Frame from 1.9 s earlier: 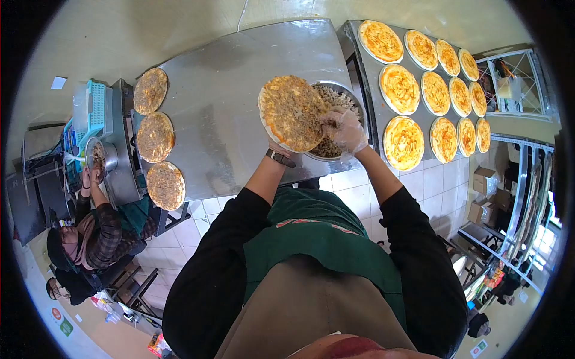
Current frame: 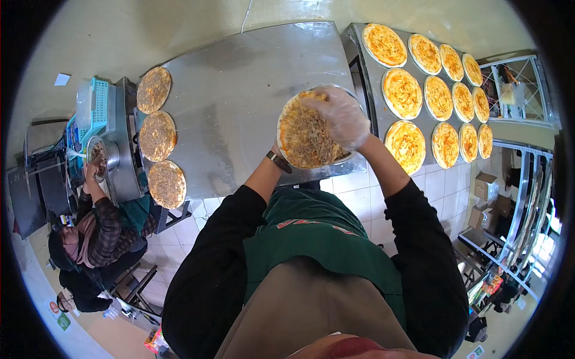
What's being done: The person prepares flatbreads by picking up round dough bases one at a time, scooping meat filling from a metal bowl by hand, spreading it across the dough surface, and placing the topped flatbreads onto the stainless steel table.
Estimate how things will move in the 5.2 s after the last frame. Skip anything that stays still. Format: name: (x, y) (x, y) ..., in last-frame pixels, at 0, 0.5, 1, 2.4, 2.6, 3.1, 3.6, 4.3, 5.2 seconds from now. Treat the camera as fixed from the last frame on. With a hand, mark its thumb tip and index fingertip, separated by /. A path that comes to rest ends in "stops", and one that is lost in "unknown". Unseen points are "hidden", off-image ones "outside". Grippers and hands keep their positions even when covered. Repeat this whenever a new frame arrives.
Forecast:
round flatbread: (405, 146) (405, 146) (405, 146) (405, 146) (405, 146) (405, 146) (405, 148) (395, 140) (279, 146)
right hand: (332, 113)/(315, 101) (352, 114)/(344, 104) (338, 142)/(341, 139) (317, 138)/(313, 135) (320, 134)/(316, 130) (341, 136)/(340, 128) (429, 154)/(425, 157) (443, 128)/(424, 125) (330, 123)/(324, 116)

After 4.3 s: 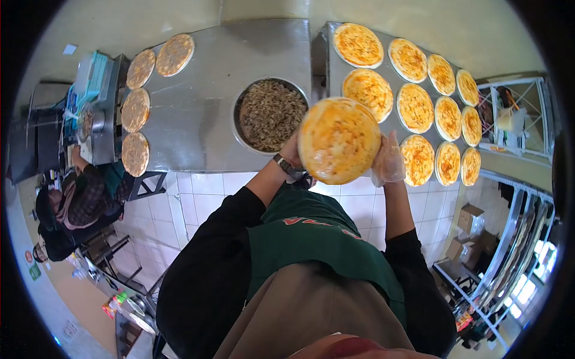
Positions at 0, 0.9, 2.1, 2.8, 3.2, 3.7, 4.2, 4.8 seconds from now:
round flatbread: (340, 140) (214, 129) (247, 137) (251, 130) stops
left hand: (313, 124)/(327, 124) (204, 122)/(219, 114) (227, 124)/(245, 113) (227, 119)/(248, 111) unknown
right hand: (395, 131)/(372, 126) (270, 114)/(268, 108) (255, 132)/(259, 110) (287, 90)/(272, 98) (270, 124)/(273, 104) (260, 115)/(256, 106) (245, 131)/(250, 106) (235, 122)/(241, 95)

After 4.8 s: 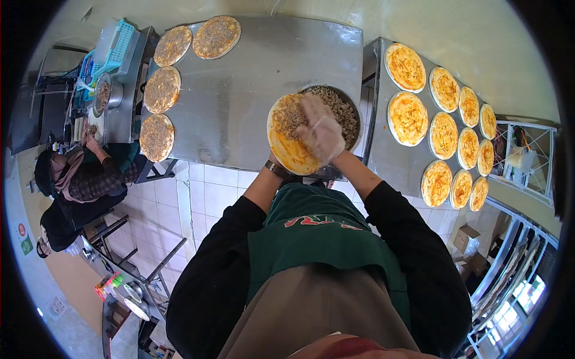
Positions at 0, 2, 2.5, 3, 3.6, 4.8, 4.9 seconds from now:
right hand: (301, 129)/(309, 101) (308, 123)/(307, 114) (305, 146)/(313, 117) (294, 140)/(301, 110) (343, 112)/(322, 112) (308, 140)/(313, 119) (307, 147)/(314, 121)

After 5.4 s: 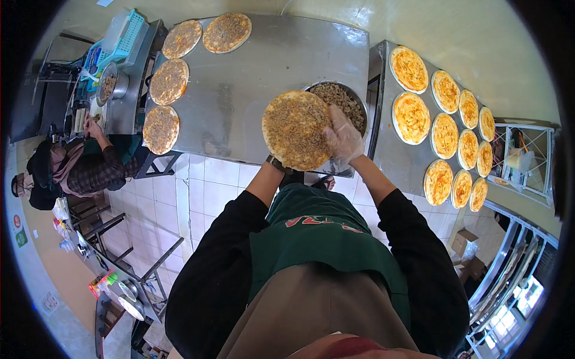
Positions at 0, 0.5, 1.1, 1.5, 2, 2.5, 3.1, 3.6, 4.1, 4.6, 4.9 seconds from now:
round flatbread: hidden (319, 139) (299, 124) (302, 115) (283, 113) (216, 83) (216, 77) stops
round flatbread: (411, 118) (411, 118) (411, 118) (411, 118) (411, 118) (411, 118) (411, 118) (411, 118) (414, 118) (416, 117) (374, 113)
right hand: (328, 126)/(337, 105) (307, 110)/(308, 93) (339, 133)/(341, 130) (303, 159)/(300, 153) (337, 142)/(336, 136) (326, 130)/(322, 125) (321, 127)/(325, 106) (362, 134)/(363, 127) (435, 165)/(430, 161) (439, 170)/(435, 166) (405, 141)/(401, 136)

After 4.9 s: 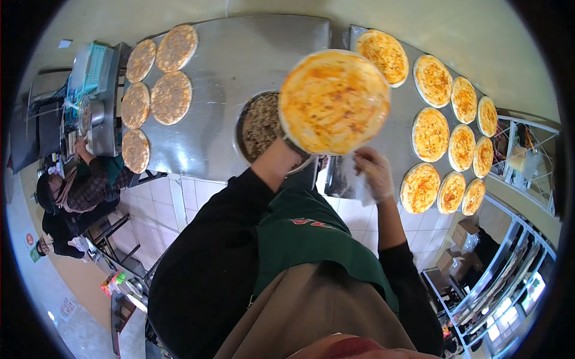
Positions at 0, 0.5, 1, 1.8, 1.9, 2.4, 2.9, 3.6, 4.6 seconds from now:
round flatbread: (326, 122) (191, 147) (213, 155) (215, 158) (215, 158) (223, 153) (238, 157) (235, 160) (235, 151)
right hand: (356, 160)/(355, 152) (271, 144)/(262, 130) (269, 143)/(265, 124) (268, 136)/(265, 126) (271, 135)/(267, 125) (269, 139)/(269, 129) (245, 135)/(241, 125) (242, 161)/(244, 136) (246, 146)/(256, 123)

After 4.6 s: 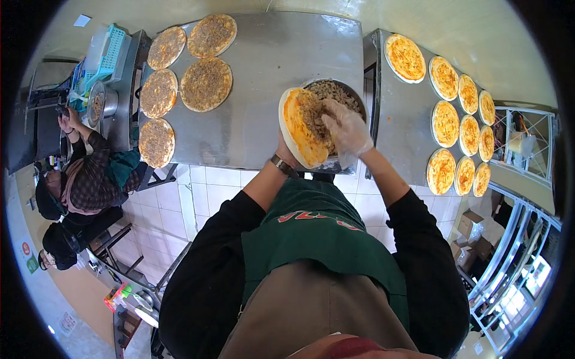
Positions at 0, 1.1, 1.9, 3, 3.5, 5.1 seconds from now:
round flatbread: (305, 127) hidden (291, 118) (301, 123) (297, 127) hidden
right hand: (324, 120)/(328, 101) (343, 99)/(336, 94) (330, 125)/(321, 112) (348, 110)/(333, 111) (335, 101)/(335, 99) (318, 122)/(324, 95)

